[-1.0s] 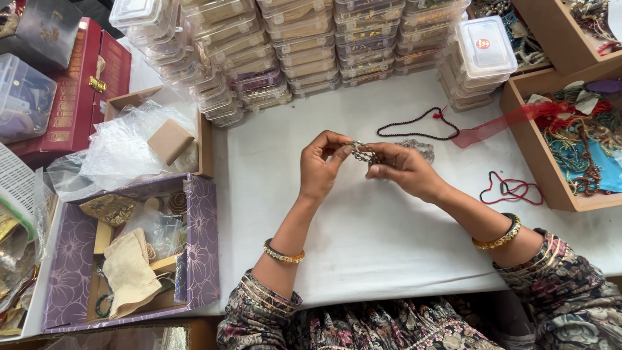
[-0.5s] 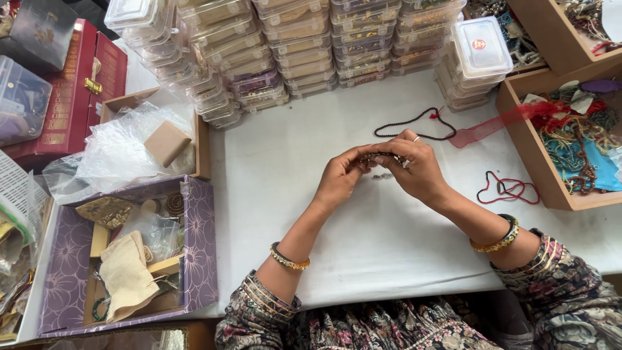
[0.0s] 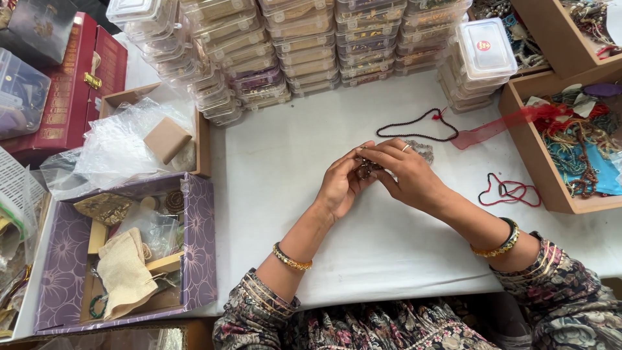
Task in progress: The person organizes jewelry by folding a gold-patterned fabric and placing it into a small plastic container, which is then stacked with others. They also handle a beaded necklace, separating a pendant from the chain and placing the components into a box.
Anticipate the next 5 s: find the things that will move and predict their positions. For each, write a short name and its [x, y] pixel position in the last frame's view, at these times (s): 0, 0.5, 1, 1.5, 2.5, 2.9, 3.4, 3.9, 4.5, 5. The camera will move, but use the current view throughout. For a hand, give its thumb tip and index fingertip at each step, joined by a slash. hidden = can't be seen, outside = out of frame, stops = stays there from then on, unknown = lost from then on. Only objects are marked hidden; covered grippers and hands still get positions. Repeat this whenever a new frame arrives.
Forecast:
dark metallic beaded necklace: [366, 167] [368, 167] [381, 169] [346, 160] [341, 153] stops
pale bead strand with tag: [421, 151] [421, 151] [421, 151] [401, 154] [600, 110] hidden hidden hidden hidden hidden
black bead necklace with red tassel: [418, 127] [418, 127] [418, 127] [418, 127] [418, 127] [418, 127] [425, 157] [452, 179] outside hidden
red and black bead string: [509, 191] [509, 191] [509, 191] [509, 191] [509, 191] [509, 191] [509, 191] [571, 165] outside hidden
left hand: [355, 159]/[373, 144] [357, 150]/[370, 151] [387, 177]/[376, 130] [331, 144]/[352, 142] [332, 134]/[347, 135] [331, 133]/[347, 134] [334, 131]/[349, 131] [338, 132]/[351, 132] stops
right hand: [375, 174]/[360, 152] [382, 157]/[362, 150] [401, 146]/[367, 148] [389, 158]/[386, 137] [598, 121]/[608, 102] [448, 131]/[448, 105] [453, 180]/[447, 176] [477, 202]/[473, 191] outside [523, 159]/[509, 152]

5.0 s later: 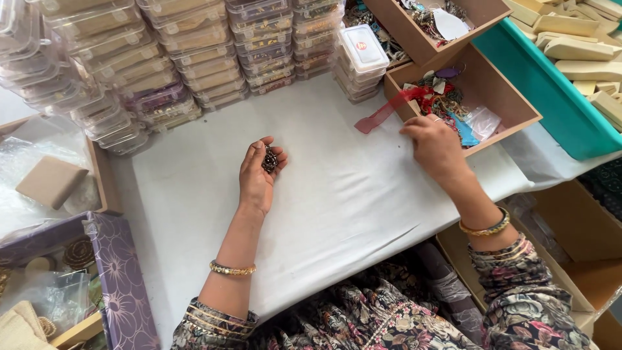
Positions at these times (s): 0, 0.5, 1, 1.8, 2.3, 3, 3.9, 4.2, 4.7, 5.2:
dark metallic beaded necklace: [269, 159] [270, 159] [271, 159] [267, 161] [268, 160] [287, 169] [281, 161] [281, 162] [278, 164] [278, 166]
left hand: [258, 143]/[271, 141] [258, 142]/[271, 140] [258, 141]/[273, 140] [255, 146]/[268, 144] [260, 151]/[265, 142] [298, 167]/[276, 140] [44, 88]/[37, 86] outside outside outside
right hand: [413, 136]/[401, 132] [413, 140]/[408, 141] [408, 139]/[406, 144] [467, 213]/[468, 210] [475, 222]/[477, 216] [288, 143]/[267, 155] [291, 142]/[273, 152] [289, 141]/[272, 152] [286, 145]/[270, 156] [284, 145]/[268, 155]

